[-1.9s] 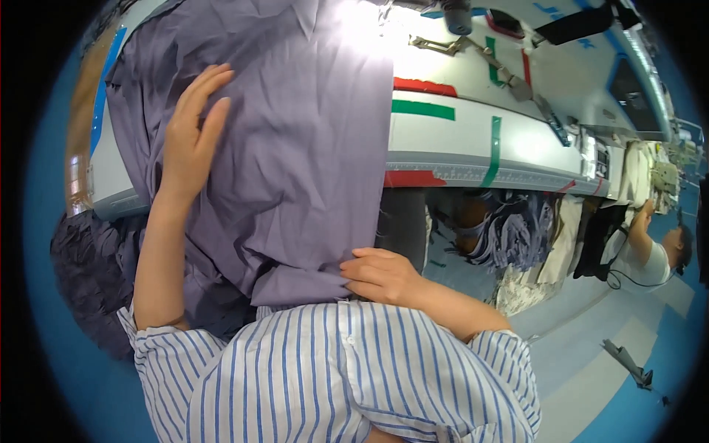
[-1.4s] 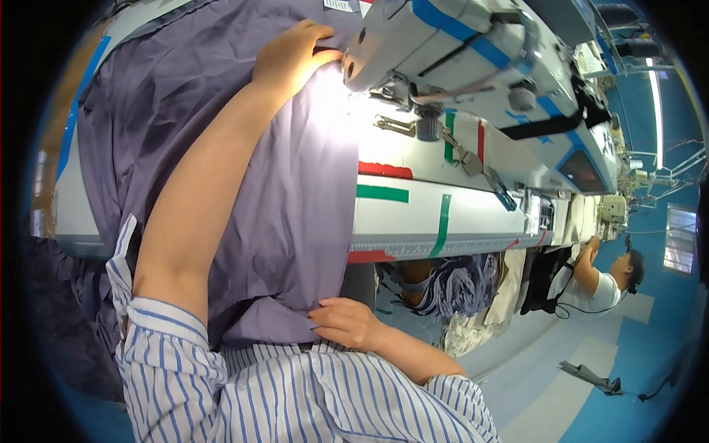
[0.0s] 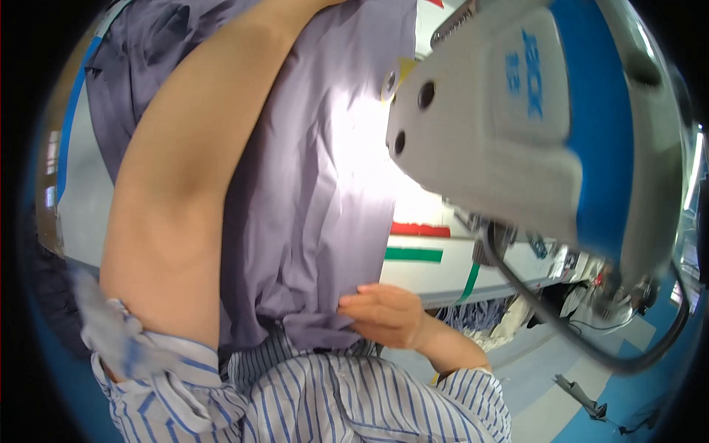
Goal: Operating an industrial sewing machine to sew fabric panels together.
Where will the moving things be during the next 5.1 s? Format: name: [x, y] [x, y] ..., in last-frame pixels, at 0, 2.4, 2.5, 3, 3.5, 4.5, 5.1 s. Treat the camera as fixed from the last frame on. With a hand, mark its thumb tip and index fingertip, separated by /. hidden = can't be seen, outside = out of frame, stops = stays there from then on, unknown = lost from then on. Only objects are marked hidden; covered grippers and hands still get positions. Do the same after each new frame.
purple fabric panel: [277, 166] [280, 120] [276, 116] [265, 112] [217, 91] [243, 106] [234, 99]
left hand: outside outside outside outside [219, 194]/[216, 126] [338, 259]/[369, 197] [342, 245]/[374, 201]
right hand: [356, 325]/[355, 320] [361, 288]/[376, 283] [359, 278]/[374, 272] [363, 249]/[360, 234] [354, 227]/[353, 216] [542, 247]/[550, 239] [390, 221]/[382, 203]

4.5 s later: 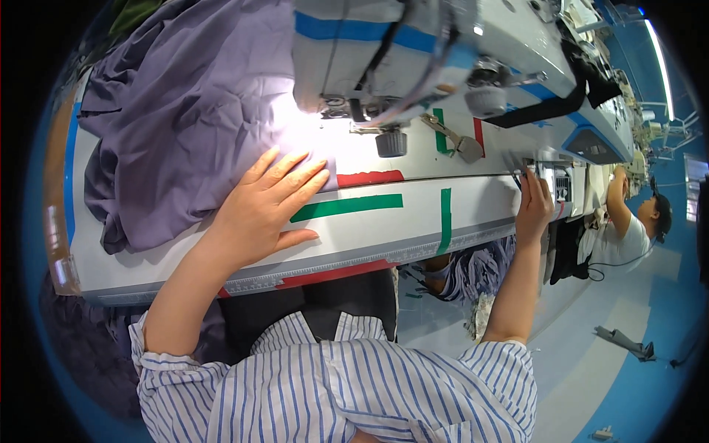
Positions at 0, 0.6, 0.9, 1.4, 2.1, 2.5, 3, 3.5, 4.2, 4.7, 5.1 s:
purple fabric panel: [205, 127] [198, 126] [200, 122] [197, 106] [190, 99] [167, 127] [119, 229] [140, 351] [197, 302] [201, 272] [225, 271]
left hand: [312, 235]/[321, 172] [312, 221]/[325, 172] [304, 204]/[316, 160] [298, 174]/[308, 141] [294, 164]/[306, 129] [127, 258]/[128, 249] [278, 182]/[251, 137] unknown
right hand: [519, 184]/[523, 172] [350, 191]/[335, 174] [339, 177]/[322, 165] [372, 171]/[366, 153] [417, 165]/[421, 145] [394, 135]/[397, 130] [380, 139]/[378, 135] [222, 297]/[196, 299] [272, 218]/[272, 207] [266, 365]/[249, 332] [322, 339]/[325, 329]

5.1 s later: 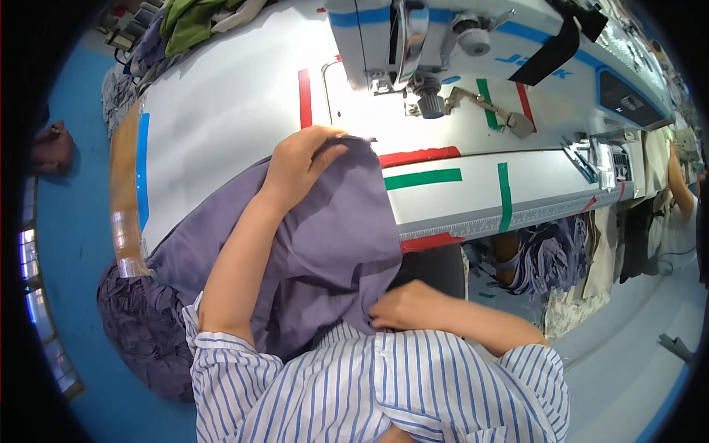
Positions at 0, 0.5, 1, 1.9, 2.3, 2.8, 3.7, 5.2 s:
purple fabric panel: [294, 249] [307, 253] [308, 260] [310, 259] [301, 243] [281, 257] [300, 245] [314, 252]
left hand: [345, 156]/[341, 137] [358, 171]/[356, 162] [362, 161]/[354, 160] [345, 137]/[347, 125] [204, 178]/[186, 162] [164, 237]/[168, 235] [389, 170]/[382, 134] [382, 201]/[399, 190]
right hand: [384, 321]/[389, 312] [384, 190]/[401, 179] [354, 186]/[360, 182] [372, 164]/[386, 131] [402, 150]/[391, 137] [423, 147]/[412, 139] [399, 171]/[382, 154] [387, 150]/[375, 142]

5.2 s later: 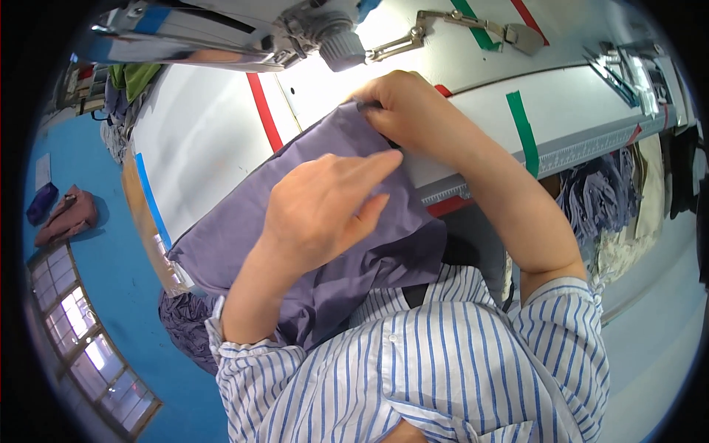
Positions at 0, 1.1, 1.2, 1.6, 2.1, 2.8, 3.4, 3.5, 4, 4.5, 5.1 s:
purple fabric panel: [305, 249] [310, 220] [308, 218] [316, 224] [312, 206] [312, 197] [292, 195] [291, 195] [293, 195] [296, 206] [314, 229]
left hand: [359, 178]/[373, 162] [340, 122]/[338, 116] [333, 120]/[332, 115] [323, 110]/[324, 108] [340, 91]/[335, 91] [324, 80]/[322, 79] [314, 75]/[312, 71] [313, 75]/[311, 71] [318, 75]/[314, 76] [306, 203]/[269, 153] [297, 208]/[274, 174]
right hand: [359, 111]/[346, 104] [365, 110]/[356, 101] [358, 100]/[352, 90] [350, 129]/[364, 106] [377, 86]/[381, 75] [393, 78]/[388, 64] [408, 24]/[403, 12] [406, 24]/[401, 13] [417, 16]/[411, 5] [470, 257]/[466, 230] [395, 322]/[398, 306]

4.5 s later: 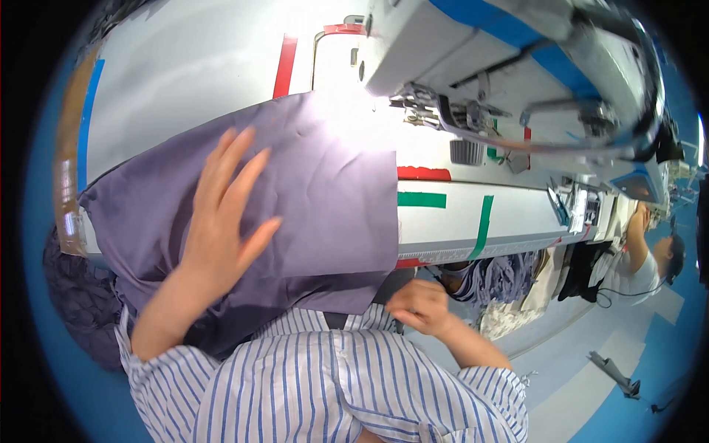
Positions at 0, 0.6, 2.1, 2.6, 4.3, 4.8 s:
purple fabric panel: [266, 216] [255, 239] [252, 233] [281, 207] [248, 153] [240, 186]
left hand: [271, 215]/[265, 148] [259, 216]/[256, 172] [357, 319]/[345, 316] [327, 55]/[323, 43] [339, 33]/outside [204, 107]/[190, 71]
right hand: [398, 302]/[401, 280] [308, 347]/[308, 331] [369, 302]/[360, 284] [359, 301]/[342, 293] [373, 223]/[350, 211] [334, 253]/[315, 222]

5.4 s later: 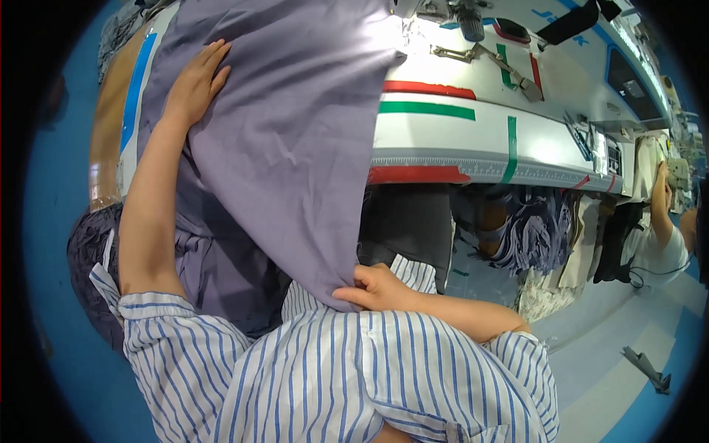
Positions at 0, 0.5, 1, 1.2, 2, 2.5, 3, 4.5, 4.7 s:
purple fabric panel: [282, 138] [277, 161] [274, 171] [271, 167] [271, 175] [271, 192] [247, 208] [331, 100] [333, 94]
left hand: [223, 69]/[225, 45] [336, 261]/[336, 247] [319, 270]/[326, 253] [290, 281]/[291, 276] [313, 289]/[306, 267] [270, 350]/[268, 341] [240, 370]/[231, 376] outside outside
right hand: [332, 290]/[343, 285] [335, 316]/[332, 310] [334, 305]/[330, 293] [333, 257]/[344, 230] [340, 271]/[332, 264] [338, 282]/[323, 277] [323, 237]/[308, 233] [407, 253]/[401, 243] [407, 245]/[401, 235]

